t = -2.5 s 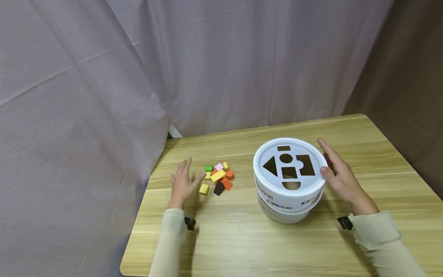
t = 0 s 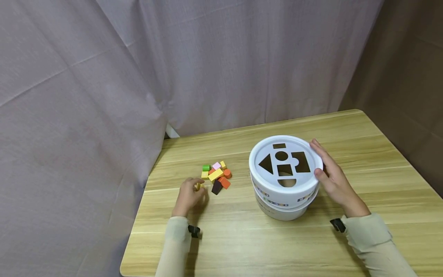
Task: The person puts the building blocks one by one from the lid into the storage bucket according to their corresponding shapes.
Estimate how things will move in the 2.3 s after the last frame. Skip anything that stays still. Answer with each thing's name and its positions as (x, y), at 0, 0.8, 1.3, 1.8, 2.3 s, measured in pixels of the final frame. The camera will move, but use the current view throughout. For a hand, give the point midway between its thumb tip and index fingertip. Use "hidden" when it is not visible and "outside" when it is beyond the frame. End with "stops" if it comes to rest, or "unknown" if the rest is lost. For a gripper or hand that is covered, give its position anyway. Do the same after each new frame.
yellow half-round block: (198, 186) (204, 177) (208, 170) (228, 161) (253, 159)
left hand: (212, 185) (213, 179) (219, 169) (236, 161) (260, 161)

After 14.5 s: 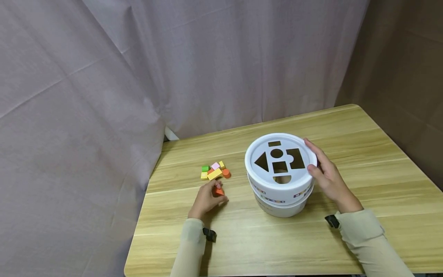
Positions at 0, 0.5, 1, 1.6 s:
orange triangular block: (219, 192) (220, 175) (225, 158) (235, 150)
left hand: (231, 193) (232, 177) (238, 162) (247, 154)

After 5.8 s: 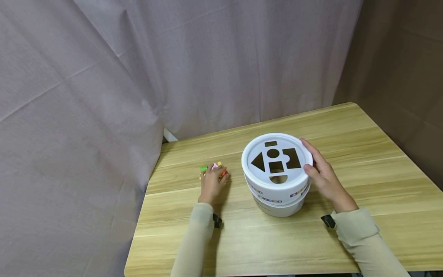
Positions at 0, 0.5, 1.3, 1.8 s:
orange cylinder block: (224, 174) (226, 175) (228, 167) (226, 158)
left hand: (235, 171) (236, 173) (236, 164) (235, 155)

